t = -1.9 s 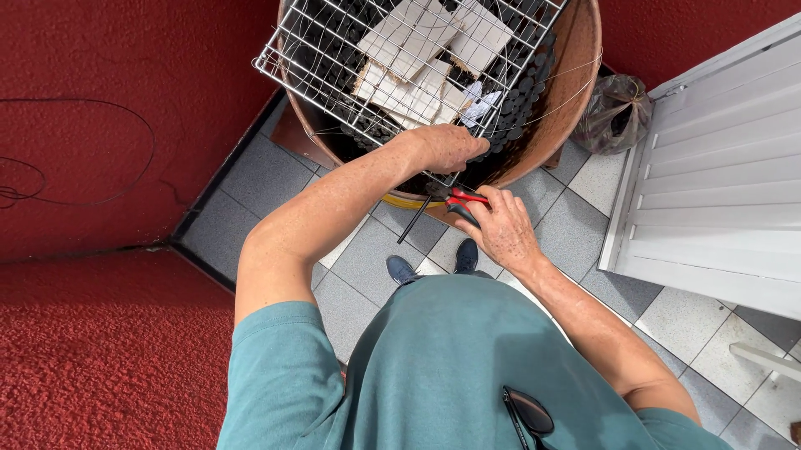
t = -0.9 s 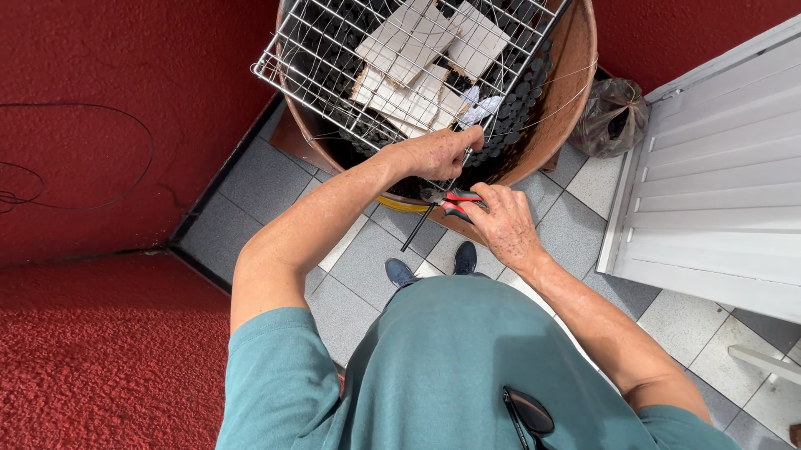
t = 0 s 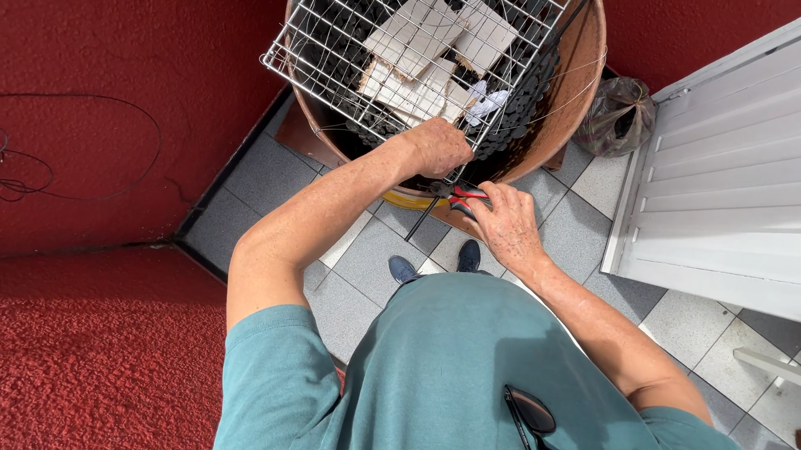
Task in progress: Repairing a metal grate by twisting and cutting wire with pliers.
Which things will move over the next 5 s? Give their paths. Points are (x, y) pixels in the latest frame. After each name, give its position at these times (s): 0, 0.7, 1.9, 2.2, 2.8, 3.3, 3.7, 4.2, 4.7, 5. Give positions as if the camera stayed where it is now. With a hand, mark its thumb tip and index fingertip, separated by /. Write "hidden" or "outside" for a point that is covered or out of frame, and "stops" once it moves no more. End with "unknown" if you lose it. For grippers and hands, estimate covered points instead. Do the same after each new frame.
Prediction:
red and black pliers: (461, 196) (461, 201) (463, 200) (462, 201) (464, 196) (482, 191) (487, 194) (485, 191) (487, 194) (482, 200)
metal wire grate: (425, 50) (423, 56) (429, 52) (427, 53) (426, 56) (425, 50) (422, 43) (420, 39) (432, 35) (431, 25)
right hand: (465, 223)/(472, 203) (462, 221)/(474, 190) (464, 224)/(475, 187) (463, 225)/(474, 184) (468, 220)/(472, 183) (482, 208)/(491, 182) (487, 203)/(495, 193) (485, 201)/(495, 187) (487, 204)/(493, 193) (479, 210)/(489, 201)

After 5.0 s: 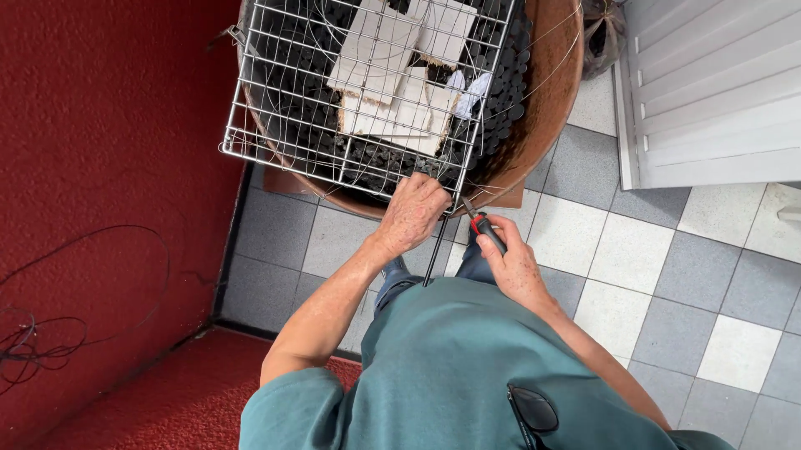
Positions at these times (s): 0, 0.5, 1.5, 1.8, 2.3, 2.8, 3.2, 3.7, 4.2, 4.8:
red and black pliers: (481, 225) (475, 231) (460, 250) (454, 250) (444, 254) (460, 251) (473, 254) (482, 242) (472, 243) (464, 248)
metal wire grate: (373, 75) (354, 87) (359, 94) (361, 94) (367, 94) (370, 97) stops
right hand: (481, 239)/(488, 222) (466, 241)/(481, 229) (475, 242)/(453, 253) (469, 239)/(447, 251) (453, 241)/(432, 261) (472, 245)/(448, 264) (476, 260)/(467, 261) (484, 252)/(484, 247) (478, 246)/(469, 250) (480, 244)/(457, 253)

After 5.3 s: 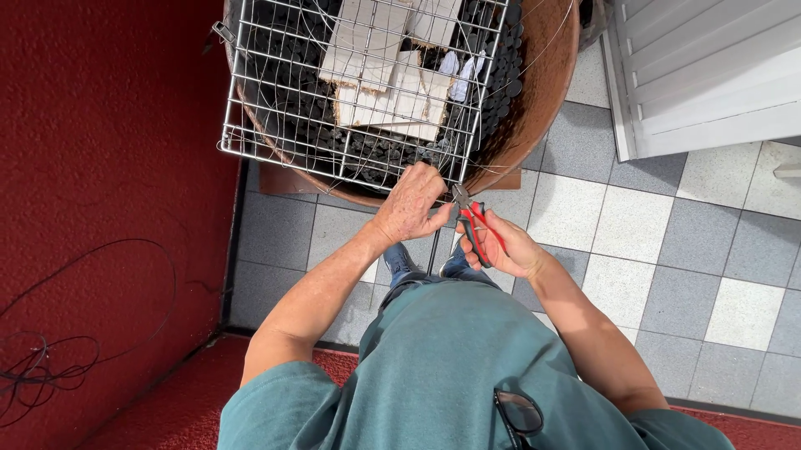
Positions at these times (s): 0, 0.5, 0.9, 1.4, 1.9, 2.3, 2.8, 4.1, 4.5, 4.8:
red and black pliers: (473, 220) (481, 220) (506, 211) (488, 184) (491, 185) (492, 185) (484, 191) (482, 202) (481, 208) (480, 214)
left hand: (448, 207)/(440, 195) (452, 209)/(442, 195) (448, 205)/(439, 194) (447, 203)/(437, 194) (446, 201)/(438, 191) (448, 202)/(439, 195) (447, 201)/(439, 197) (454, 194)/(445, 191) (449, 189)/(442, 181) (446, 180)/(438, 173)
right hand: (490, 208)/(460, 229) (490, 224)/(470, 218) (510, 233)/(517, 231) (512, 204)/(500, 186) (517, 202)/(503, 192) (516, 201)/(501, 189) (504, 205)/(493, 191) (490, 220)/(495, 188) (491, 225)/(496, 198) (481, 234)/(493, 203)

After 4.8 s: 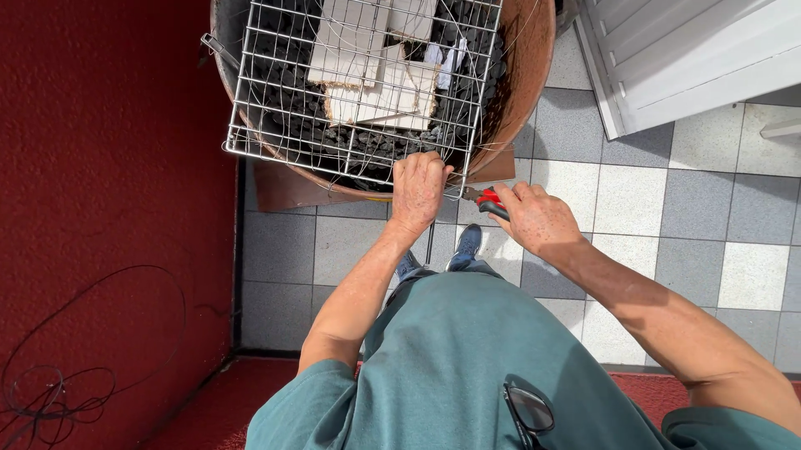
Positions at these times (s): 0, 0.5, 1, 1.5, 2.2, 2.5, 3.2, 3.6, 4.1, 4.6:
red and black pliers: (489, 201) (470, 223) (465, 230) (464, 229) (463, 239) (465, 236) (486, 221) (481, 213) (472, 207) (467, 199)
metal wire grate: (364, 72) (364, 75) (368, 73) (356, 62) (357, 75) (354, 88) (361, 86) (357, 77) (369, 76) (373, 94)
left hand: (452, 171)/(443, 164) (448, 171)/(440, 165) (450, 170)/(440, 165) (447, 170)/(437, 165) (448, 170)/(438, 166) (448, 169)/(437, 166) (429, 177)/(438, 168) (425, 175)/(440, 163) (424, 177)/(440, 170) (415, 201)/(409, 173)
right hand: (492, 221)/(501, 189) (467, 237)/(469, 218) (472, 233)/(453, 238) (476, 229)/(451, 242) (471, 234)/(442, 236) (468, 246)/(454, 233) (487, 229)/(474, 223) (486, 213)/(462, 218) (478, 204)/(450, 214) (473, 197)/(444, 208)

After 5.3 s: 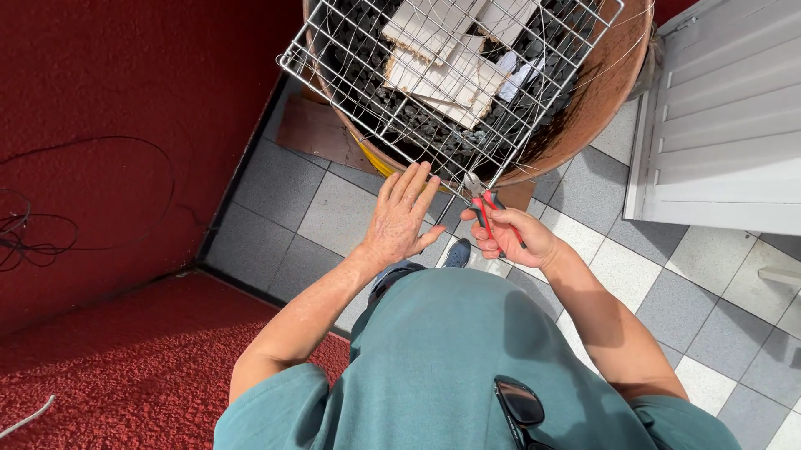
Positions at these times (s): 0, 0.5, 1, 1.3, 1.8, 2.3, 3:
red and black pliers: (487, 206) (486, 209) (484, 218) (472, 220) (473, 220) (475, 223) (489, 232)
left hand: (441, 230)/(435, 175) (448, 216)/(449, 177) (453, 216)/(445, 168) (452, 216)/(448, 167) (431, 209)/(453, 183) (451, 209)/(478, 187) (455, 213)/(476, 191)
right hand: (492, 210)/(466, 216) (491, 212)/(467, 216) (482, 231)/(466, 228) (479, 240)/(476, 228) (481, 238)/(485, 226) (479, 242)/(481, 219) (487, 252)/(502, 219)

